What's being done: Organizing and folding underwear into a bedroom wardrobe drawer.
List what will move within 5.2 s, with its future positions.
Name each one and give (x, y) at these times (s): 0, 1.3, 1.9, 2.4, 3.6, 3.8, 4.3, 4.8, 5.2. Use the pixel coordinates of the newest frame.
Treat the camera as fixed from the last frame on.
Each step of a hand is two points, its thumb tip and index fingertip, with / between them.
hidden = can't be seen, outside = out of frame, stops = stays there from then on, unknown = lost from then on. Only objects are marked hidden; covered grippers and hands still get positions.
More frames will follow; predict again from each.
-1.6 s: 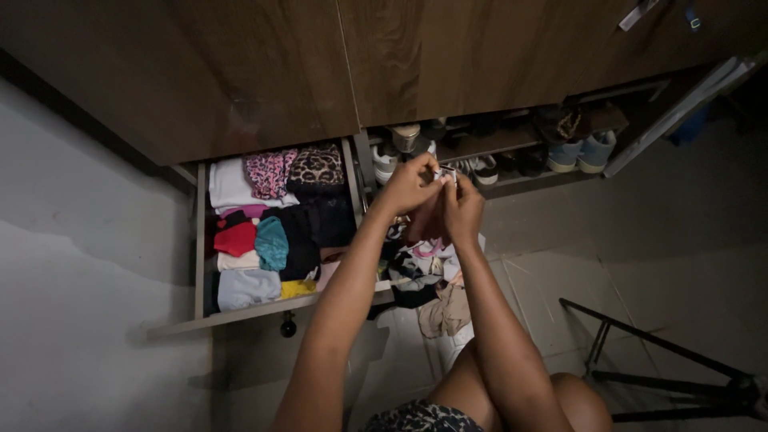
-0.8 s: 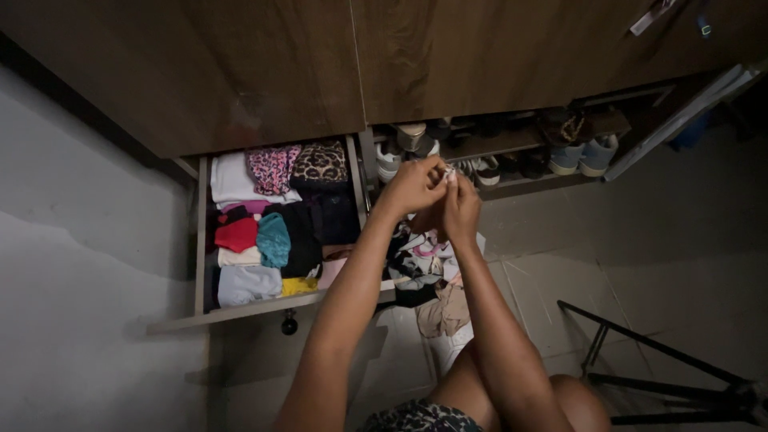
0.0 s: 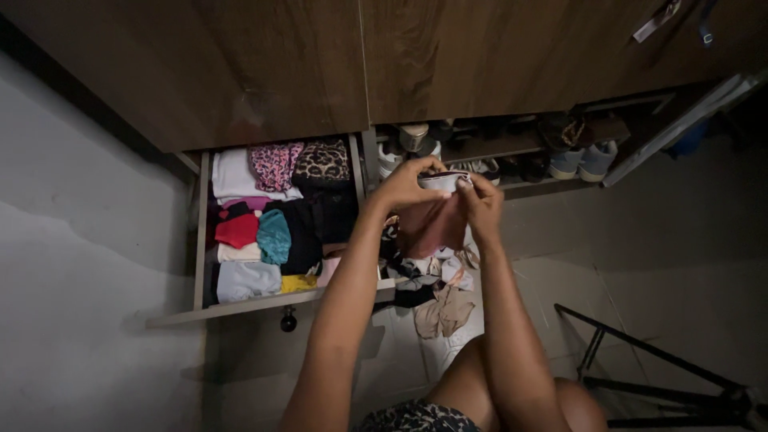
salmon-pink underwear with white waistband: (434, 216) (459, 204) (447, 204) (435, 186) (441, 224) (441, 222) (424, 218) (417, 186) (438, 218)
left hand: (446, 197)/(445, 175) (437, 194)/(438, 173) (433, 195)/(420, 179) (415, 169)/(410, 155) (435, 207)/(437, 201) (436, 208)/(437, 202) (439, 183)/(434, 180) (410, 150)/(414, 153) (425, 162)/(422, 144)
right hand: (461, 182)/(459, 175) (516, 172)/(510, 162) (497, 173)/(497, 165) (483, 173)/(487, 173) (475, 177)/(475, 173) (475, 177)/(475, 173) (444, 184)/(467, 163) (433, 197)/(428, 178) (457, 188)/(458, 181)

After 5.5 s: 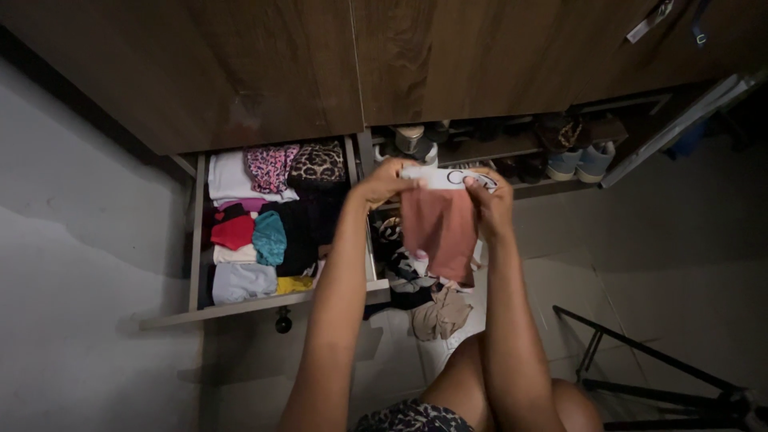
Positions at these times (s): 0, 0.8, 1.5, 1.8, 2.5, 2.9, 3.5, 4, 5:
salmon-pink underwear with white waistband: (442, 221) (449, 209) (430, 206) (424, 205) (418, 200) (428, 206) (428, 194) (432, 195) (416, 164)
left hand: (426, 189)/(430, 173) (442, 177)/(425, 165) (424, 169)/(415, 169) (418, 161)/(409, 163) (408, 154)/(407, 161) (409, 152)/(413, 158) (438, 172)/(435, 158) (440, 184)/(440, 177) (400, 135)/(400, 157)
right hand: (468, 180)/(468, 174) (463, 171)/(469, 171) (435, 184)/(437, 173) (423, 188)/(428, 173) (412, 192)/(419, 173) (425, 186)/(426, 170) (454, 169)/(449, 160) (451, 173)/(450, 164) (410, 200)/(416, 187)

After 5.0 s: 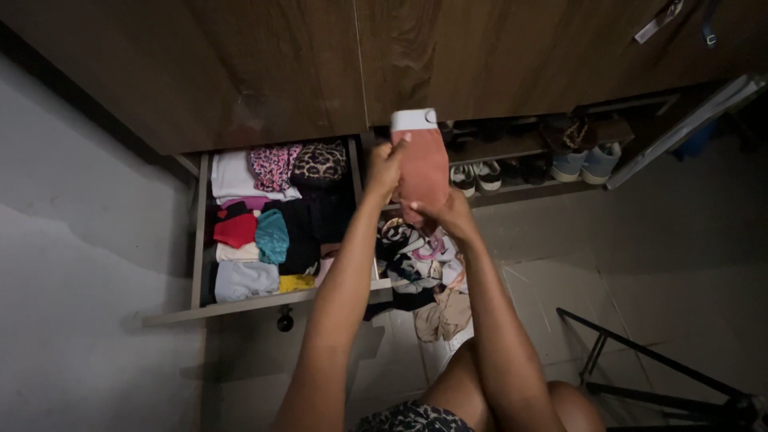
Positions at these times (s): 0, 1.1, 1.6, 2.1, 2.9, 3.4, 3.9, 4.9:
salmon-pink underwear with white waistband: (422, 166) (415, 157) (431, 187) (439, 184) (460, 149) (451, 144) (441, 185) (443, 184)
left hand: (406, 137)/(406, 158) (388, 130)/(398, 142) (427, 156)/(425, 171) (431, 167)/(419, 163) (443, 171)/(451, 133) (423, 165)/(437, 129) (437, 177)/(449, 160) (431, 178)/(437, 167)
right hand: (415, 202)/(422, 189) (427, 218)/(450, 172) (435, 189)/(434, 183) (441, 185)/(444, 170) (450, 205)/(447, 153) (425, 194)/(440, 157) (455, 171)/(469, 167) (456, 187)/(455, 173)

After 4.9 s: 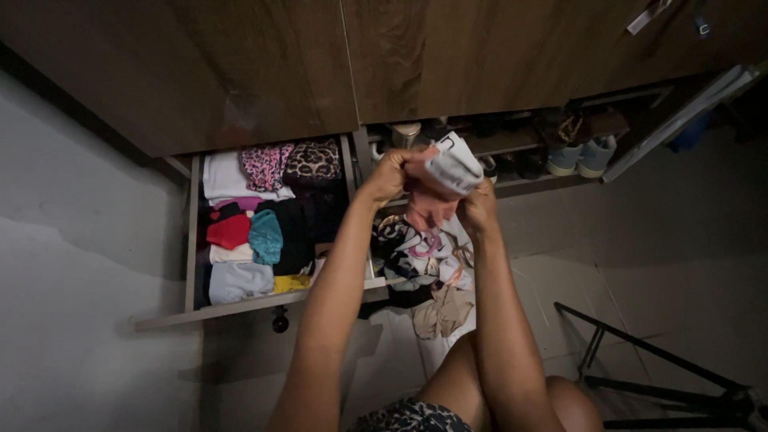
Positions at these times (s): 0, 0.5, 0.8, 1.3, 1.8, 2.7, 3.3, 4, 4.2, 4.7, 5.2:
salmon-pink underwear with white waistband: (439, 180) (431, 187) (424, 187) (435, 179) (430, 166) (402, 157) (424, 156) (350, 163) (301, 190) (334, 265) (330, 271)
left hand: (427, 175)/(433, 163) (423, 167)/(428, 150) (420, 163)/(425, 149) (421, 155)/(434, 141) (416, 153)/(424, 138) (374, 125)/(387, 130) (416, 147)/(412, 145) (343, 189)/(335, 163) (294, 209)/(289, 184) (328, 268)/(335, 260) (328, 266)/(324, 264)
right hand: (452, 183)/(451, 169) (453, 179)/(455, 177) (447, 186)/(448, 168) (461, 168)/(463, 155) (456, 144)/(454, 130) (395, 182)/(406, 154) (440, 151)/(436, 152) (390, 171)/(409, 159) (347, 191)/(366, 177) (315, 237)/(340, 218) (329, 270)/(329, 261)

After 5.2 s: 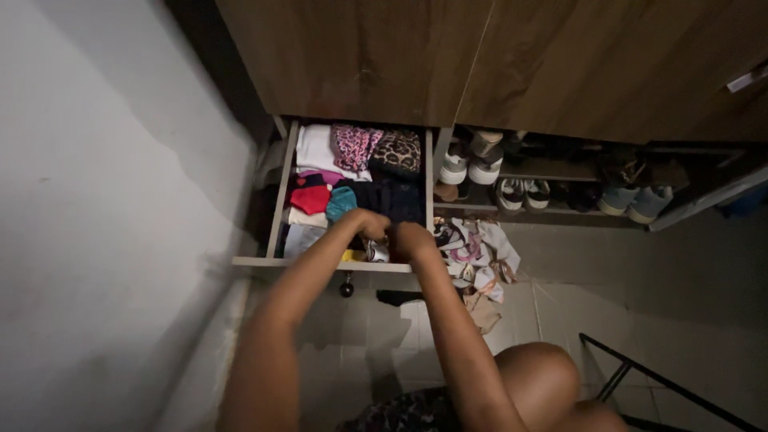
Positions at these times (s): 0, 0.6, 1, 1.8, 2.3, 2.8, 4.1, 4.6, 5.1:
left hand: (383, 246)/(378, 243) (379, 250)/(375, 244) (378, 265)/(408, 233) (386, 253)/(419, 228) (382, 241)/(388, 219) (381, 236)/(389, 216) (380, 260)/(387, 239) (386, 256)/(411, 214) (357, 261)/(377, 198)
right hand: (392, 247)/(393, 239) (388, 262)/(383, 252) (386, 267)/(380, 255) (439, 299)/(431, 285) (444, 308)/(436, 293) (392, 264)/(387, 251) (392, 264)/(394, 252) (400, 231)/(411, 204) (395, 247)/(406, 215)

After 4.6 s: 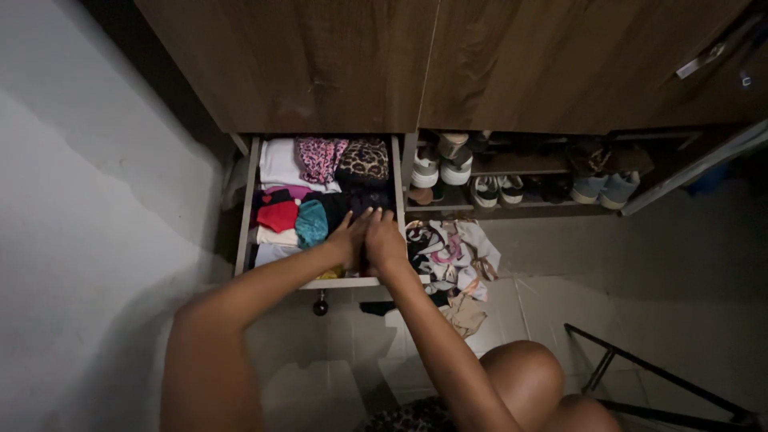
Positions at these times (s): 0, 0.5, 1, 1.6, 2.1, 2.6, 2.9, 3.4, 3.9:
left hand: (363, 262)/(384, 219) (332, 270)/(348, 205) (307, 276)/(311, 219) (374, 178)/(360, 138) (325, 177)/(308, 136) (344, 185)/(332, 158) (349, 162)/(347, 140) (356, 161)/(353, 136) (356, 165)/(341, 133)
right hand: (374, 236)/(382, 209) (371, 253)/(379, 220) (375, 247)/(377, 226) (372, 255)/(375, 231) (371, 266)/(376, 230) (370, 257)/(375, 229) (369, 262)/(374, 230) (363, 259)/(371, 226) (367, 229)/(376, 209)

